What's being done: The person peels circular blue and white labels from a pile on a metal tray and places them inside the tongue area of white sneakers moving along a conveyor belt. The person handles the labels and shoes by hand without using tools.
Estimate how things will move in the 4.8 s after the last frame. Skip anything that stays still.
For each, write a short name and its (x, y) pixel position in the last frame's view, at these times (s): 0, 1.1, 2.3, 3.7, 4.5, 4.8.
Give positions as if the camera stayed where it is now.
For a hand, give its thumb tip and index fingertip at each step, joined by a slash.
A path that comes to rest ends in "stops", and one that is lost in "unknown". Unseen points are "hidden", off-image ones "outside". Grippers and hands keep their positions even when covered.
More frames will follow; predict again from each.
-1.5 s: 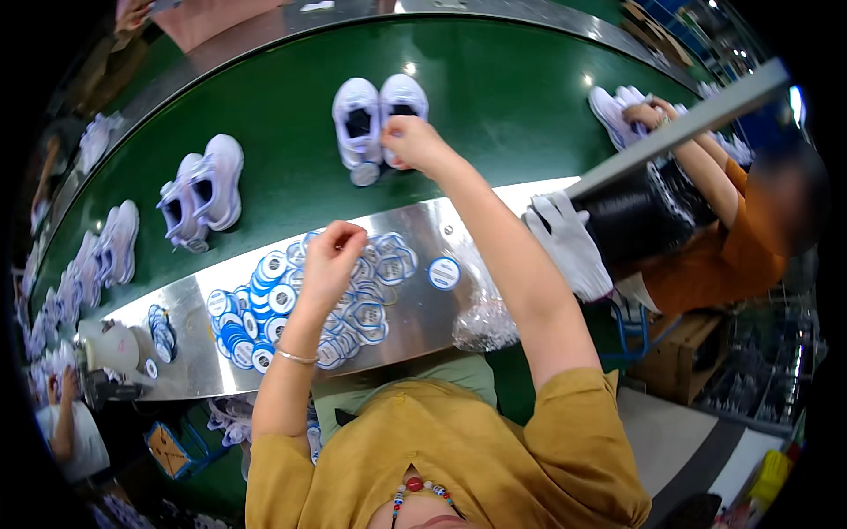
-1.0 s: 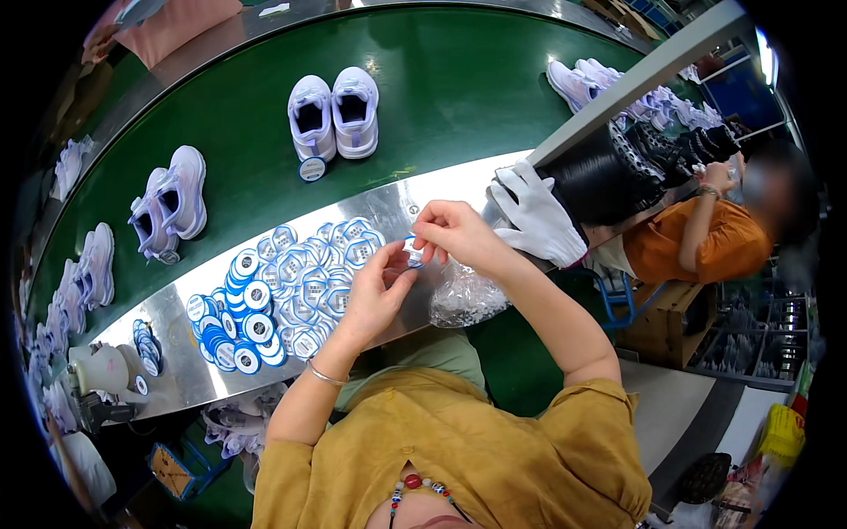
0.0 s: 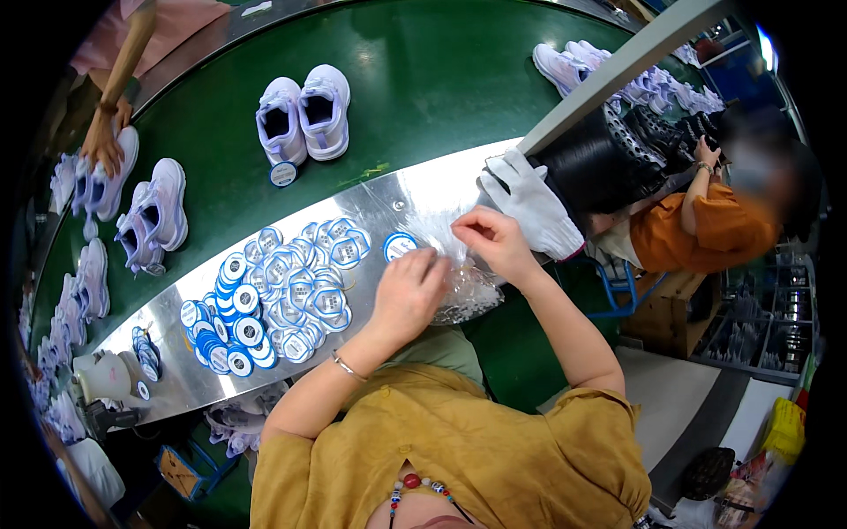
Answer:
round blue and white tag: hidden (348, 261) (312, 303) (331, 281) (384, 269) (403, 265)
left hand: (441, 281)/(445, 260) (350, 262)/(347, 261) (247, 296)/(229, 296) (324, 289)/(319, 287) (342, 213)/(337, 223) (350, 194)/(343, 194)
right hand: (457, 239)/(456, 235) (366, 260)/(373, 262) (294, 313)/(299, 313) (334, 285)/(339, 287) (398, 275)/(412, 273) (450, 212)/(460, 211)

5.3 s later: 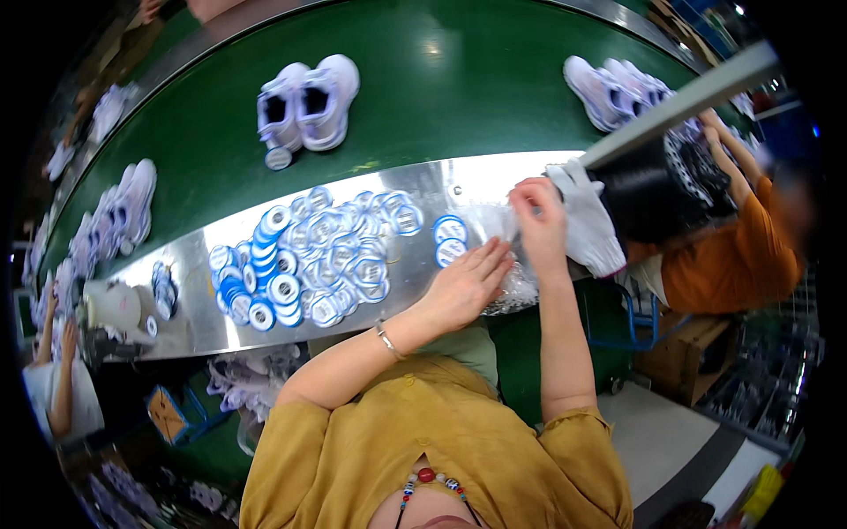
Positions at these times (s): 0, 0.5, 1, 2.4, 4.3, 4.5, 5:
round blue and white tag: hidden hidden (287, 288) (304, 277) (296, 283) (294, 281) (292, 288)
left hand: (497, 291)/(510, 259) (410, 291)/(416, 271) (278, 306)/(268, 291) (260, 274)/(261, 279) (290, 282)/(294, 279) (287, 284)/(294, 281) (281, 280)/(285, 282)
right hand: (516, 195)/(518, 197) (411, 204)/(407, 204) (291, 283)/(297, 268) (304, 261)/(315, 265) (303, 274)/(296, 262) (302, 275)/(295, 262) (291, 283)/(287, 276)

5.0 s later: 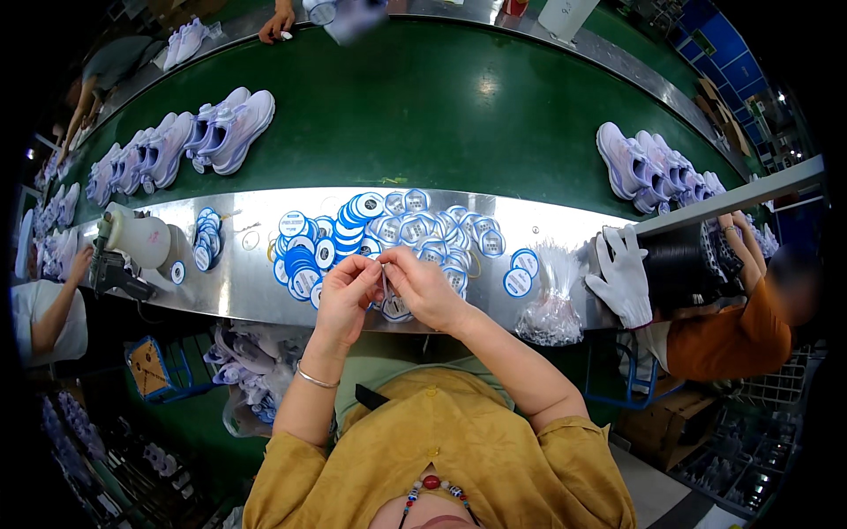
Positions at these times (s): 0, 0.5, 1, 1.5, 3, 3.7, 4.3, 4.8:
round blue and white tag: (384, 274) (395, 274) (413, 262) (414, 256) hidden hidden hidden hidden
left hand: (374, 263)/(376, 267) (362, 221)/(364, 222) (364, 199)/(357, 185) (401, 262)/(402, 255) (331, 249)/(321, 237) (454, 289)/(460, 294) (444, 284)/(442, 263) (439, 269)/(435, 270)
right hand: (388, 269)/(383, 261) (395, 262)/(397, 268) (417, 241)/(417, 250) (428, 242)/(425, 248) (502, 230)/(505, 223) (479, 311)/(482, 298) (500, 282)/(489, 276) (468, 273)/(465, 272)

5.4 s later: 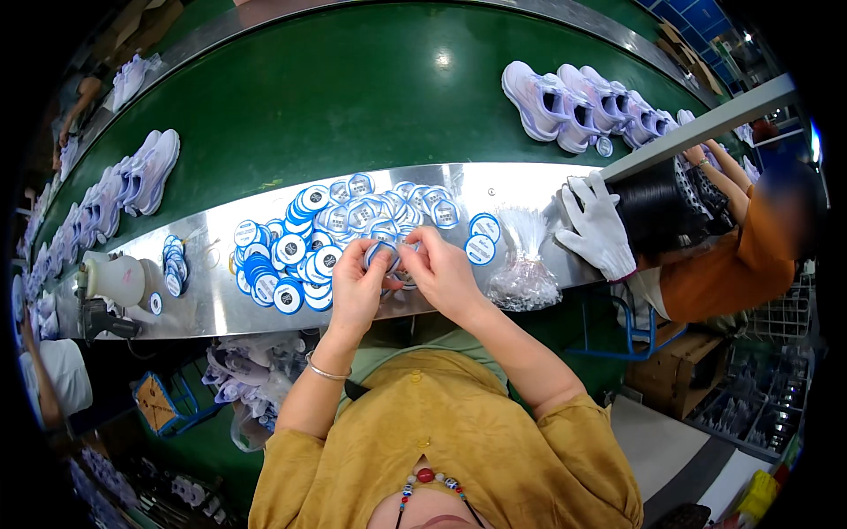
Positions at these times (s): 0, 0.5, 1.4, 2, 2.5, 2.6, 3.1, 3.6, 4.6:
white and lilac sneaker: (532, 101) (532, 101) (532, 101) (532, 101) (532, 101) (532, 101) (532, 101) (521, 93) (508, 86)
round blue and white tag: (381, 257) (383, 259) (359, 282) (369, 251) (379, 222) (395, 212) (499, 167) (492, 157) (477, 138)
left hand: (388, 250)/(388, 248) (388, 253)/(388, 250) (336, 270)/(327, 260) (310, 246)/(309, 243) (366, 209)/(377, 213) (382, 199)/(394, 199) (493, 148)/(494, 146) (478, 132)/(490, 118) (456, 122)/(460, 121)
right hand: (407, 248)/(411, 251) (404, 261)/(412, 269) (360, 281)/(363, 282) (345, 255)/(354, 260) (392, 216)/(399, 224) (407, 209)/(408, 212) (494, 162)/(489, 166) (523, 154)/(524, 153) (491, 134)/(485, 126)

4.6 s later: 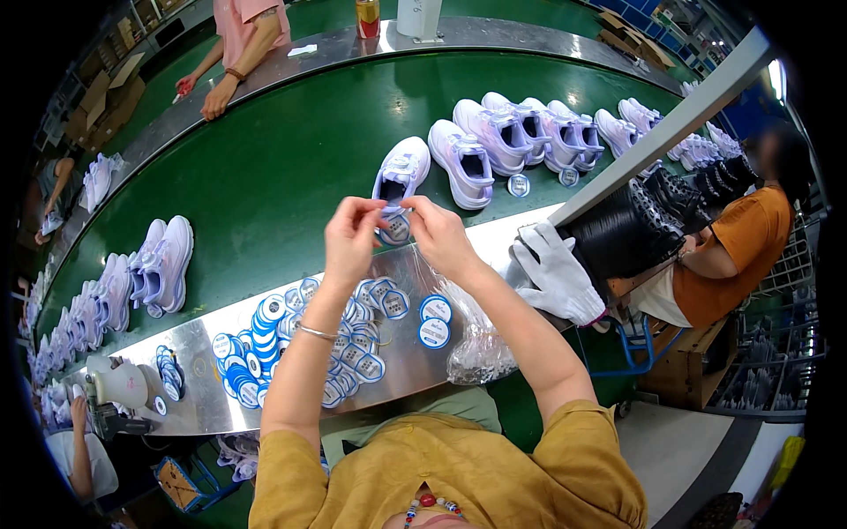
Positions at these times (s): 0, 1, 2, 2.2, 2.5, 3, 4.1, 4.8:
white and lilac sneaker: (401, 176) (392, 179) (381, 181) (379, 180) (366, 187) (368, 167) stops
round blue and white tag: (394, 229) (379, 232) (368, 236) (366, 235) (373, 228) (385, 216) stops
round blue and white tag: hidden hidden hidden hidden hidden hidden (400, 295) (395, 326)
left hand: (376, 209)/(381, 207) (368, 218)/(374, 203) (358, 222)/(358, 199) (357, 224)/(351, 196) (361, 225)/(350, 204) (446, 300)/(456, 279) (407, 302)/(393, 281) (401, 319)/(397, 313)
right hand: (413, 214)/(407, 206) (382, 210)/(385, 210) (368, 218)/(369, 223) (371, 215)/(369, 218) (482, 228)/(479, 226) (481, 264)/(480, 263) (434, 313)/(436, 312) (405, 311)/(405, 310)

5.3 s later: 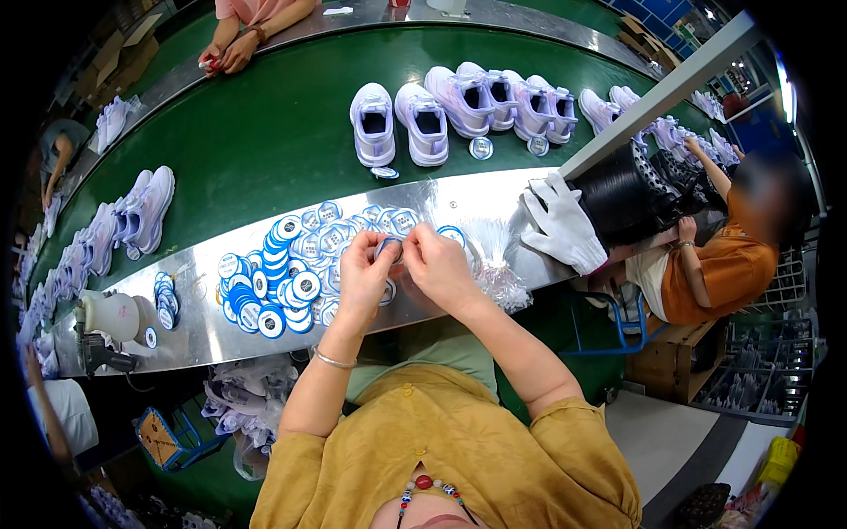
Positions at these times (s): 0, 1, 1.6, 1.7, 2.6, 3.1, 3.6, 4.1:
round blue and white tag: (390, 249) (366, 301) hidden hidden (295, 280) (323, 267) (389, 259) (445, 253)
left hand: (396, 243)/(392, 241) (327, 290)/(316, 283) (306, 288)/(294, 273) (305, 288)/(292, 274) (296, 282)/(290, 280) (313, 264)/(316, 268) (402, 216)/(396, 225) (419, 174)/(410, 181)
right hand: (408, 243)/(412, 244) (361, 299)/(365, 298) (326, 285)/(331, 286) (324, 285)/(330, 284) (300, 272)/(309, 275) (322, 278)/(326, 267) (437, 254)/(441, 251) (452, 238)/(453, 241)

